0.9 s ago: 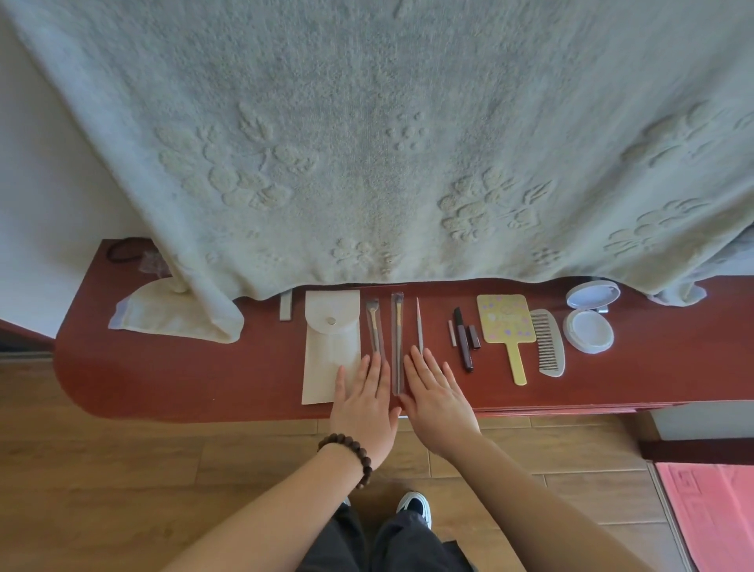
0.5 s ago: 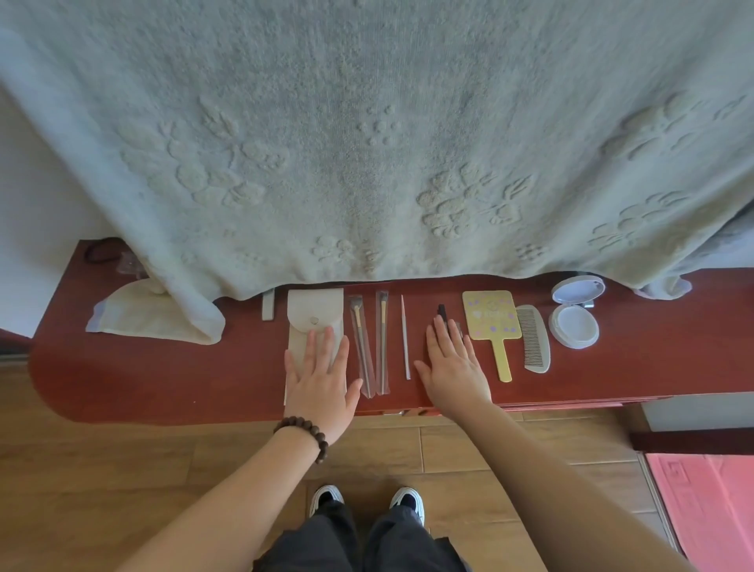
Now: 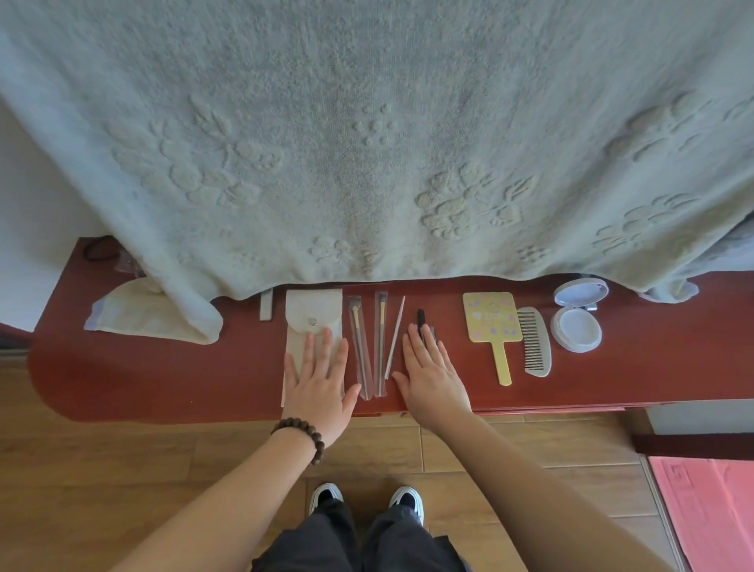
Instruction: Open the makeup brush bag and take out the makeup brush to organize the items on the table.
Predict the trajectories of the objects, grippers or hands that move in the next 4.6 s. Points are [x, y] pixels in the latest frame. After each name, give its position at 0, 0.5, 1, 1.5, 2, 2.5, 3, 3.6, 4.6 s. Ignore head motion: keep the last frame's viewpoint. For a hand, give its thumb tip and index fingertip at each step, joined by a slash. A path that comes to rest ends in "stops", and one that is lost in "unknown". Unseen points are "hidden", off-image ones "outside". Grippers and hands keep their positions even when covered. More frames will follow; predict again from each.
black and pink makeup pencil: [422, 320] [417, 319] [414, 324] [417, 333] [417, 342] stops
yellow hand mirror: [492, 322] [492, 322] [492, 322] [492, 322] [494, 321] [468, 325] [471, 328] [465, 327] [463, 327]
white comb: [536, 342] [536, 342] [536, 342] [536, 342] [536, 342] [536, 342] [524, 336] stops
open white powder compact: [577, 317] [577, 317] [577, 317] [577, 317] [577, 317] [577, 317] [577, 317] [577, 317] [563, 314]
left hand: [359, 377]/[340, 333] [365, 378]/[346, 335] [371, 394]/[363, 348] [377, 397]/[365, 355] [380, 394]/[372, 346] [380, 392]/[372, 345] [379, 392]/[371, 345] [377, 391]/[369, 347] [366, 385]/[333, 336]
right hand: [395, 364]/[408, 329] [387, 355]/[393, 320] [367, 368]/[372, 328] [412, 367]/[417, 326] [432, 349]/[449, 314] [457, 357]/[474, 324] [489, 367]/[507, 338] [451, 377]/[475, 344] [553, 342]/[576, 317]

